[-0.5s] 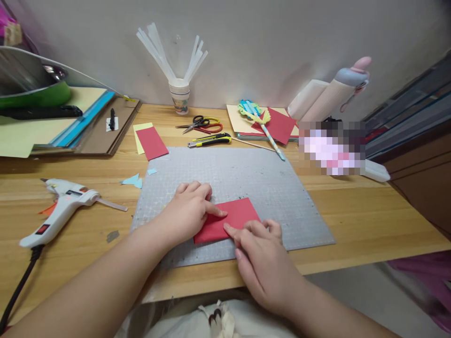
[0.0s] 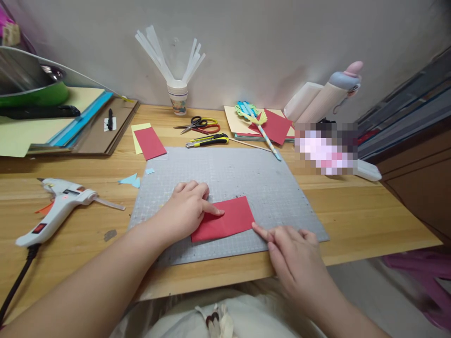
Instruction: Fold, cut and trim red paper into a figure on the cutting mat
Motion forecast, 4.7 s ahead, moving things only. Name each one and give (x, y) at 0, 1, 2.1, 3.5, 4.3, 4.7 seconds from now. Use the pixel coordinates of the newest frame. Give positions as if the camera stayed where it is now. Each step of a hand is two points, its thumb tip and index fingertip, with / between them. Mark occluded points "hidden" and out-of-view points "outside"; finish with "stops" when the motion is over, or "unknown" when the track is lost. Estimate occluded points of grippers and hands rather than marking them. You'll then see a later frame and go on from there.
left hand: (209, 205)/(224, 214) (204, 208)/(223, 214) (211, 254)/(228, 241) (208, 248)/(221, 240) (207, 247)/(219, 242) (207, 246)/(217, 243)
right hand: (272, 241)/(255, 229) (186, 286)/(178, 264) (250, 231)/(235, 219) (241, 253)/(226, 242) (264, 236)/(253, 235) (277, 229)/(267, 230)

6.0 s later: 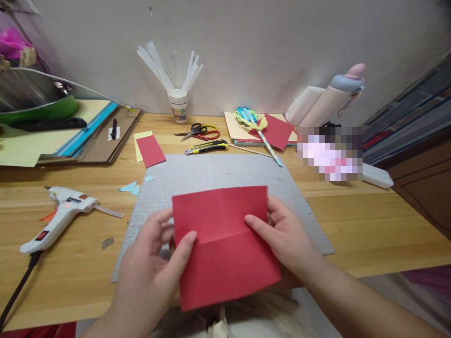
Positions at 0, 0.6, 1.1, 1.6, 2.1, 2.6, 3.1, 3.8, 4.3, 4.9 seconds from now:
red folding paper sheet: (224, 244) (220, 243) (219, 250) (214, 230) (215, 228) (217, 227) (215, 225) (214, 230) stops
right hand: (248, 216)/(243, 203) (256, 215)/(251, 194) (253, 254)/(243, 246) (245, 228)/(256, 242) (244, 229)/(248, 236) (239, 263)/(226, 246) (260, 257)/(243, 242) (261, 256)/(244, 245) (247, 250)/(242, 253) (262, 251)/(252, 246)

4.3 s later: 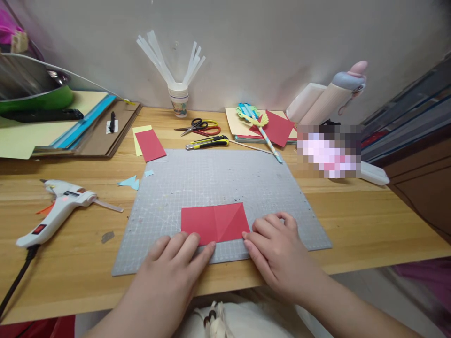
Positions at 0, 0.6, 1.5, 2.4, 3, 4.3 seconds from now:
left hand: (190, 267)/(216, 250) (194, 261)/(214, 247) (214, 244)/(219, 224) (198, 218)/(186, 226) (206, 249)/(210, 252) (208, 253)/(216, 246)
right hand: (249, 244)/(243, 247) (262, 245)/(252, 241) (256, 217)/(252, 201) (246, 253)/(225, 242) (240, 241)/(239, 245) (233, 221)/(239, 233)

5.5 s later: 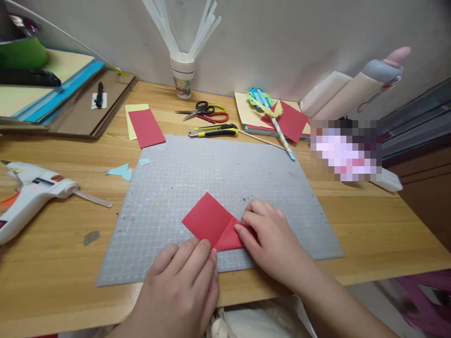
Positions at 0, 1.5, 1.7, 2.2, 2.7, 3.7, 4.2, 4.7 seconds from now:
red folding paper sheet: (214, 225) (218, 224) (218, 222) (219, 223) (220, 226) (223, 222) (227, 239) (249, 259)
left hand: (215, 268)/(217, 261) (213, 263)/(228, 243) (227, 266)/(236, 245) (223, 269)/(231, 263) (208, 266)/(210, 269) (225, 251)/(222, 247) (238, 281)/(231, 275) (223, 247)/(228, 251)
right hand: (240, 223)/(247, 237) (277, 262)/(257, 245) (280, 262)/(260, 245) (280, 262)/(260, 246) (273, 256)/(260, 251) (252, 253)/(244, 246) (250, 296)/(239, 281) outside/(263, 300)

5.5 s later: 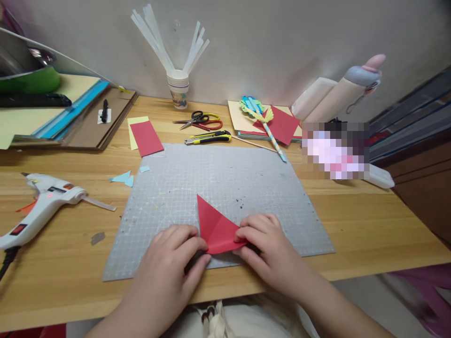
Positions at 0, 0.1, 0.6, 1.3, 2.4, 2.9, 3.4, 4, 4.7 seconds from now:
left hand: (204, 251)/(208, 252) (205, 248)/(205, 252) (204, 244)/(213, 237) (203, 244)/(213, 243) (203, 265)/(211, 258) (204, 266)/(212, 258) (201, 264)/(211, 257) (201, 263)/(212, 259) (197, 266)/(209, 263)
right hand: (238, 243)/(236, 245) (234, 236)/(239, 245) (228, 224)/(237, 234) (228, 220)/(235, 233) (226, 218)/(234, 232) (226, 219)/(232, 231) (225, 218)/(232, 230) (226, 218)/(231, 229) (225, 212)/(215, 201)

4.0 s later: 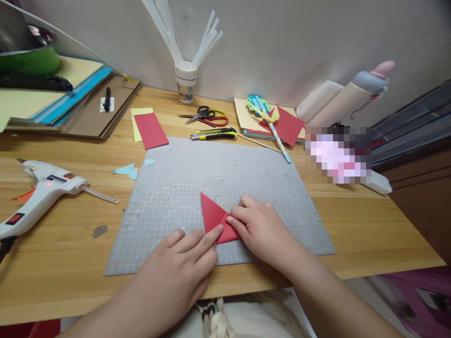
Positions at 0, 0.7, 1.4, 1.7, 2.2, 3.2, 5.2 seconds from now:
red folding paper sheet: (219, 221) (220, 222) (217, 221) (217, 225) (218, 222) (226, 223) (228, 222)
left hand: (207, 260)/(216, 255) (202, 263)/(214, 260) (203, 261)/(217, 253) (193, 266)/(207, 253) (205, 254)/(218, 245) (209, 237)/(216, 232) (221, 235)/(218, 238)
right hand: (230, 216)/(235, 227) (232, 209)/(221, 198) (236, 250)/(221, 226) (236, 245)/(220, 226) (236, 245)/(221, 226) (226, 276)/(216, 266) unknown

